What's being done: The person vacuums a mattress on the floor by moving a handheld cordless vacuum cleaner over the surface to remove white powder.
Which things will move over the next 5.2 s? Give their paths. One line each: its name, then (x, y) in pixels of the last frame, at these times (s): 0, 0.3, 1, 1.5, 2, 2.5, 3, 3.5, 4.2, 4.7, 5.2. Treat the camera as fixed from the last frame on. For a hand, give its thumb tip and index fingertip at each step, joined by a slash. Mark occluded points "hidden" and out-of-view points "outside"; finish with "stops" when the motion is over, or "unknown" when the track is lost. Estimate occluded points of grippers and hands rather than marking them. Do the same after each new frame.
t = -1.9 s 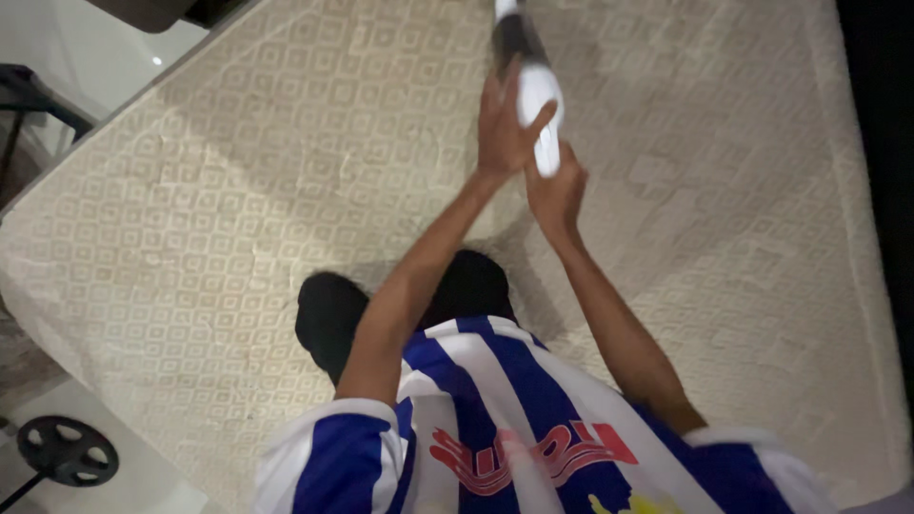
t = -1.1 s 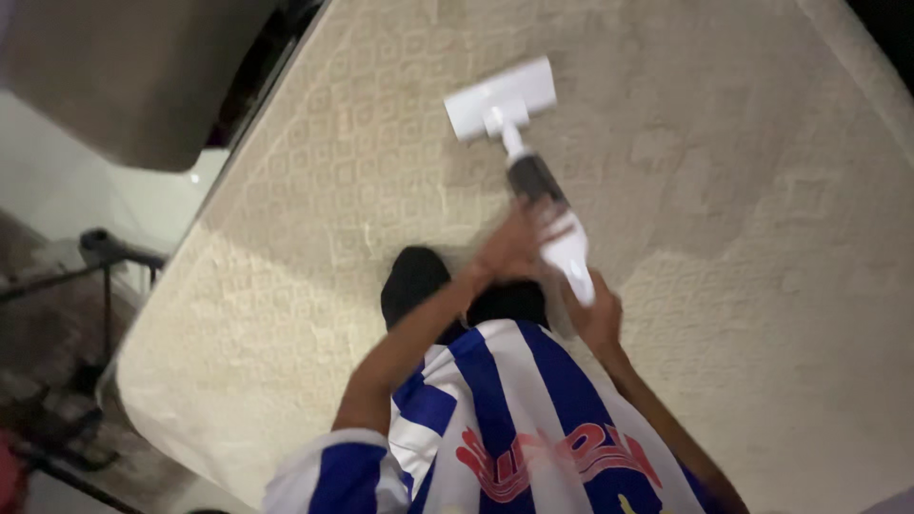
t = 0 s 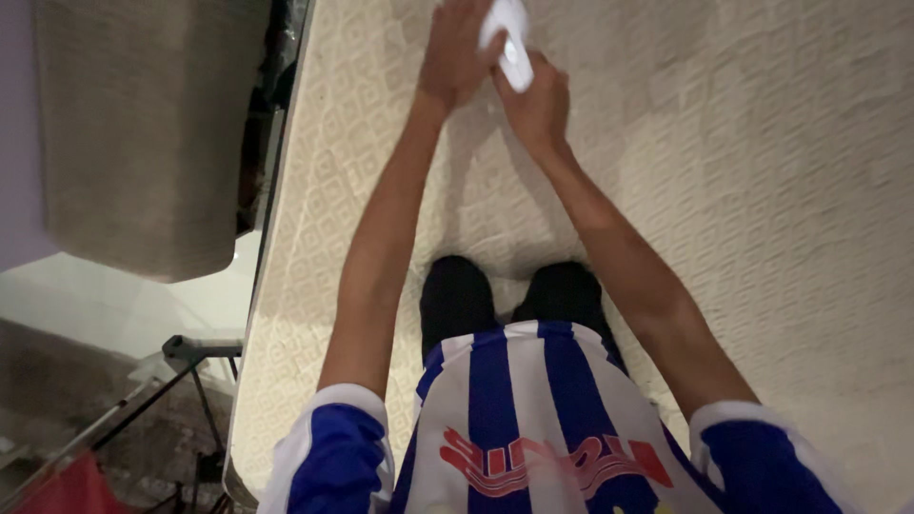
white handheld vacuum cleaner: (506, 26) (493, 24) (576, 249) (567, 145) outside outside (702, 135) (704, 176) outside outside (734, 239)
left hand: (502, 37)/outside (480, 20)/outside (595, 317)/(604, 281) (591, 207)/(597, 164) outside outside (743, 230)/(754, 182) (735, 261)/(749, 221) outside (747, 45)/outside (761, 329)/(774, 288)
right hand: (492, 64)/(508, 51) (489, 75)/(509, 51) (590, 347)/(613, 330) (581, 239)/(600, 221) outside outside (740, 225)/(761, 197) (743, 268)/(759, 249) outside (744, 64)/(780, 20) (737, 329)/(761, 304)

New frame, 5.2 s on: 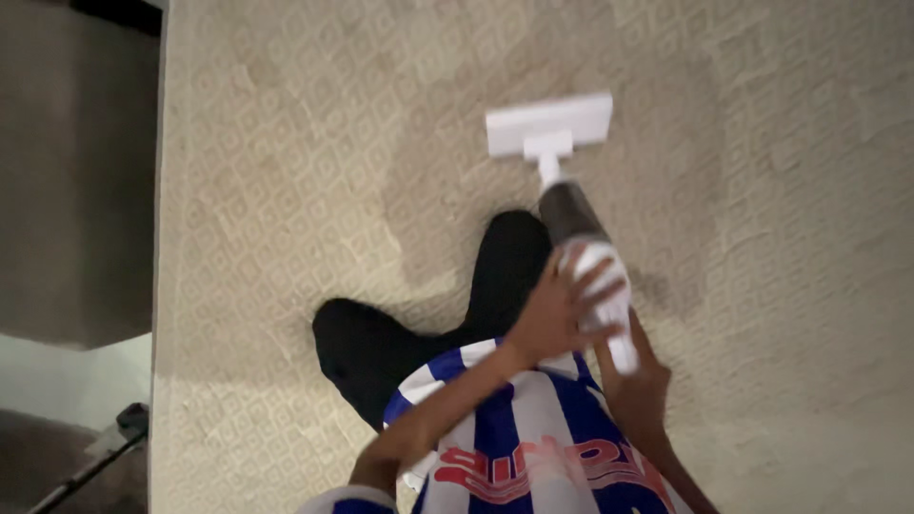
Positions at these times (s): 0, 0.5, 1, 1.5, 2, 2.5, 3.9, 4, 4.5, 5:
white handheld vacuum cleaner: (578, 233) (584, 272) (571, 95) (597, 10) (634, 130) (637, 296) (701, 57) (697, 82) (679, 283) (683, 279)
left hand: (616, 335)/(621, 284) (612, 361)/(627, 323) (593, 172)/(603, 139) outside (646, 203)/(661, 174) (666, 377)/(677, 345) (657, 129)/(664, 112) (656, 170)/(664, 157) (685, 376)/(646, 371) (706, 358)/(718, 316)
right hand: (598, 338)/(626, 305) (606, 372)/(629, 352) (567, 207)/(601, 179) (579, 38)/outside (634, 233)/(669, 205) (648, 399)/(678, 379) (689, 118)/(740, 83) (686, 163)/(731, 131) (680, 386)/(713, 363) (670, 384)/(707, 366)

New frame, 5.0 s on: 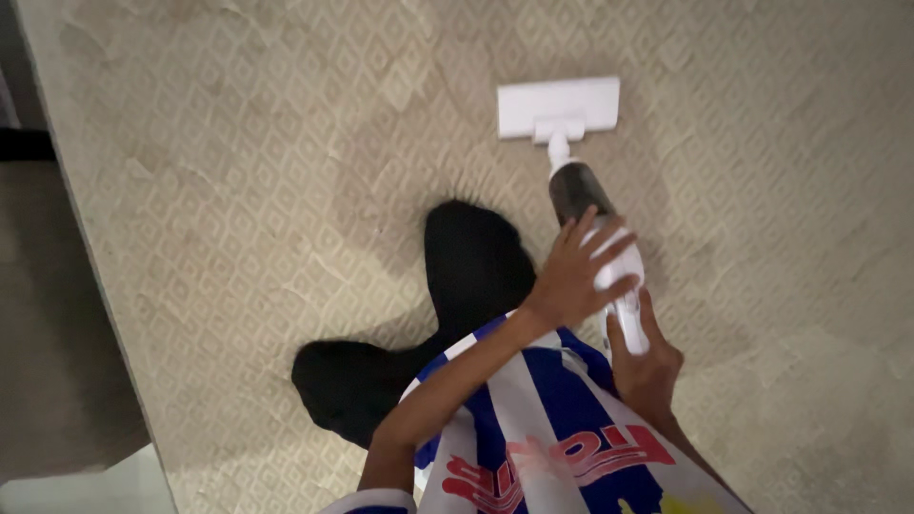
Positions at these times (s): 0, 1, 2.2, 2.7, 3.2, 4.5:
white handheld vacuum cleaner: (587, 211) outside (575, 147) outside outside (439, 136)
left hand: (633, 282)/(631, 236) (596, 6)/outside (653, 208)/(646, 158) outside unknown
right hand: (611, 321)/(642, 289) (598, 15)/outside (650, 238)/(673, 198) (493, 20)/outside (507, 31)/outside (526, 204)/(536, 160)

